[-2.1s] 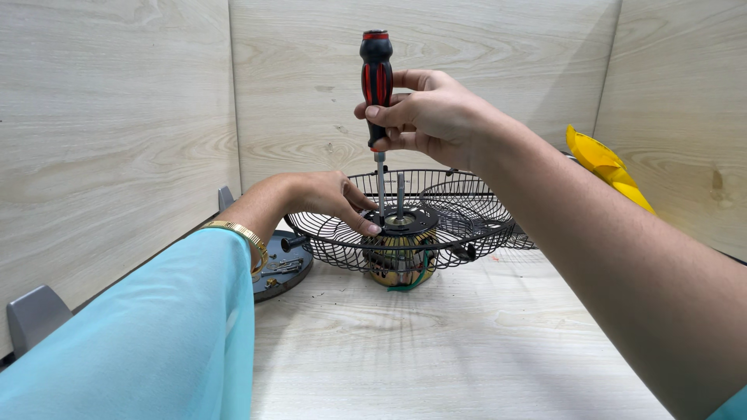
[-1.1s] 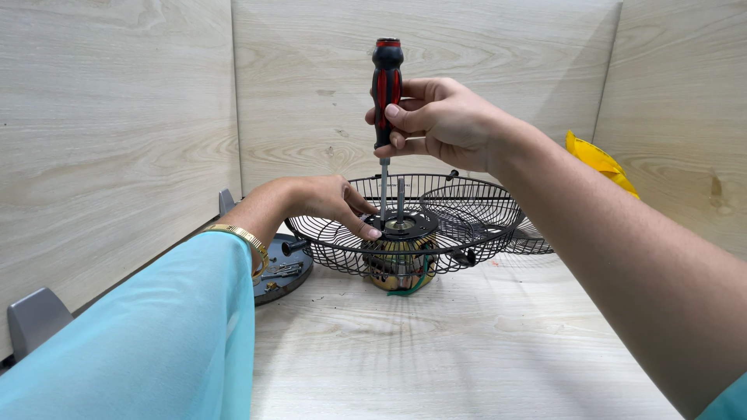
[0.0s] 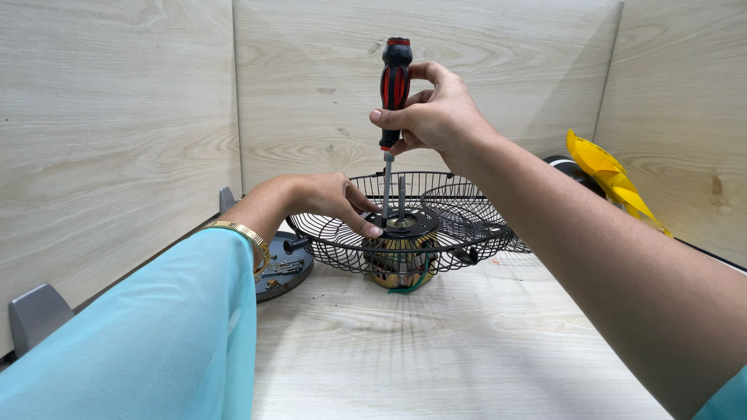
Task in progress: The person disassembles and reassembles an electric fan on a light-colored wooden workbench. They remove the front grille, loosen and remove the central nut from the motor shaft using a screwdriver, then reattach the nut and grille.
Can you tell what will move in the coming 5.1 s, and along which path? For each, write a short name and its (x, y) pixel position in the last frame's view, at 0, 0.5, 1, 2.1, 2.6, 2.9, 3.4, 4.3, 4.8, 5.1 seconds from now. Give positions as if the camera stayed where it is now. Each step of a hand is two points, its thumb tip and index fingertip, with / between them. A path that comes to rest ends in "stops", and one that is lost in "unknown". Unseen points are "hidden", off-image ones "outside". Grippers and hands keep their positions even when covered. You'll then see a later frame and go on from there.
red and black screwdriver: (392, 117) (394, 116) (375, 117) (390, 118) (397, 117) (398, 117) (387, 115) (391, 117) (383, 116) (367, 117)
right hand: (376, 117)/(394, 87) (375, 115)/(386, 101) (367, 119)/(371, 107) (380, 107)/(392, 95) (394, 113)/(392, 98) (388, 114)/(398, 104) (391, 100)/(392, 71) (376, 104)/(394, 80) (375, 103)/(371, 88) (356, 108)/(368, 84)

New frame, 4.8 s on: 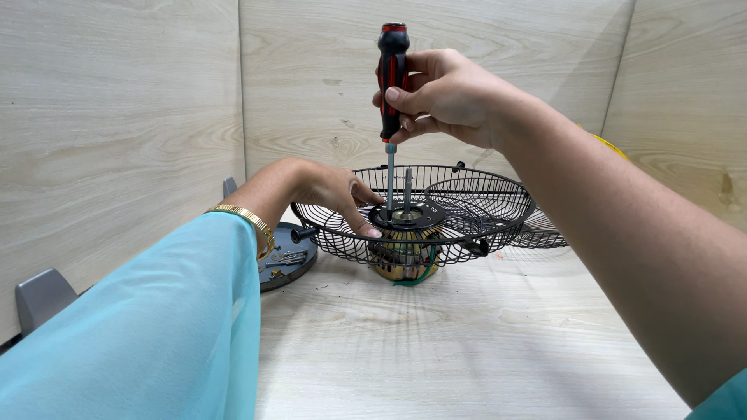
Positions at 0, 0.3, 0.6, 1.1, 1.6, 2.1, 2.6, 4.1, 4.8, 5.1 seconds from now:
red and black screwdriver: (391, 106) (375, 107) (399, 106) (397, 107) (394, 106) (395, 106) (430, 69) (419, 107) (413, 113) (417, 115)
left hand: (372, 242)/(372, 202) (372, 241)/(373, 204) (373, 242)/(373, 203) (371, 242)/(371, 203) (371, 241)/(370, 202) (371, 240)/(371, 202) (392, 242)/(362, 207) (403, 237)/(382, 200) (403, 241)/(382, 201) unknown
right hand: (383, 93)/(378, 77) (364, 98)/(375, 74) (389, 94)/(396, 77) (388, 99)/(398, 87) (387, 102)/(386, 90) (387, 100)/(386, 92) (416, 57)/(424, 37) (400, 105)/(422, 80) (403, 104)/(401, 108) (408, 104)/(407, 105)

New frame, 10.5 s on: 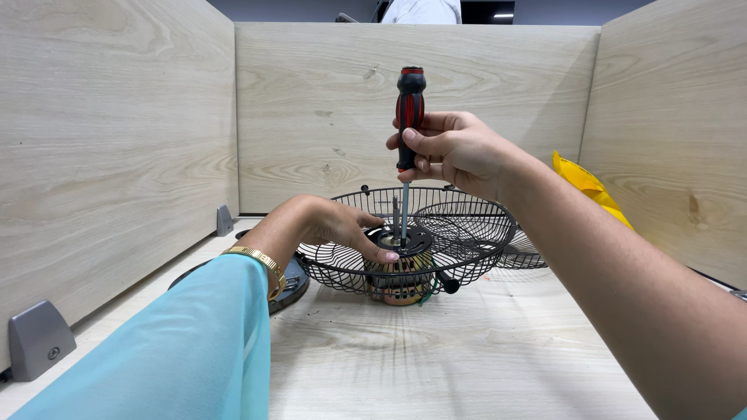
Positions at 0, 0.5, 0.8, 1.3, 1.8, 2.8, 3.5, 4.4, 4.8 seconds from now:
right hand: (402, 130)/(393, 129) (401, 135)/(390, 131) (397, 137)/(393, 134) (403, 134)/(398, 128) (398, 140)/(400, 131) (408, 129)/(411, 132) (409, 134)/(412, 134) (399, 139)/(401, 136) (404, 127)/(396, 128)

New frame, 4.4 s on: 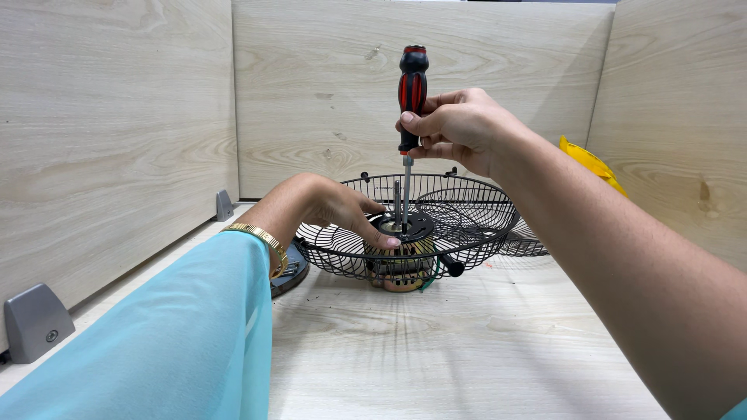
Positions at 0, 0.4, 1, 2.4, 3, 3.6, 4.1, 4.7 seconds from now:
red and black screwdriver: (411, 120) (404, 122) (412, 122) (435, 193) (433, 172) (458, 183) (522, 198) (469, 166)
right hand: (401, 122)/(404, 119) (407, 109)/(398, 111) (407, 117)/(420, 106) (416, 222)/(418, 205) (403, 200)/(426, 189) (422, 218)/(441, 194) (506, 230)/(493, 194) (437, 202)/(436, 186)

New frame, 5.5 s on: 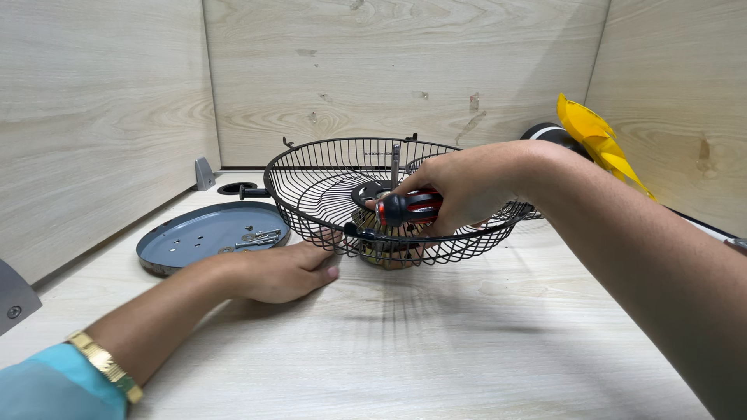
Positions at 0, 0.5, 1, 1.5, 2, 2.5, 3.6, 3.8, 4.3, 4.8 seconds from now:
red and black screwdriver: (437, 208) (456, 181) (425, 135) (438, 170) (431, 185) (456, 138) (455, 143) (461, 161) (456, 175) (513, 159)
black wire fan grille with motor: (393, 203) (392, 200) (387, 196) (399, 195) (403, 202) (398, 188) (396, 190) (403, 189) (397, 188) (401, 194)
left hand: (336, 270)/(325, 276) (283, 146)/(279, 156) (355, 216)/(345, 182) (409, 222)/(356, 211) (411, 244)/(363, 174) (415, 233)/(364, 170) (420, 257)/(370, 169) (423, 255)/(383, 175) (402, 177)/(403, 154) (413, 188)/(405, 177)
right hand: (441, 242)/(396, 213) (443, 221)/(415, 202) (380, 168)/(403, 137) (412, 204)/(412, 179) (408, 223)/(381, 171) (423, 148)/(427, 128) (433, 162)/(445, 130) (446, 176)/(457, 150) (440, 187)/(449, 165) (500, 177)/(517, 147)

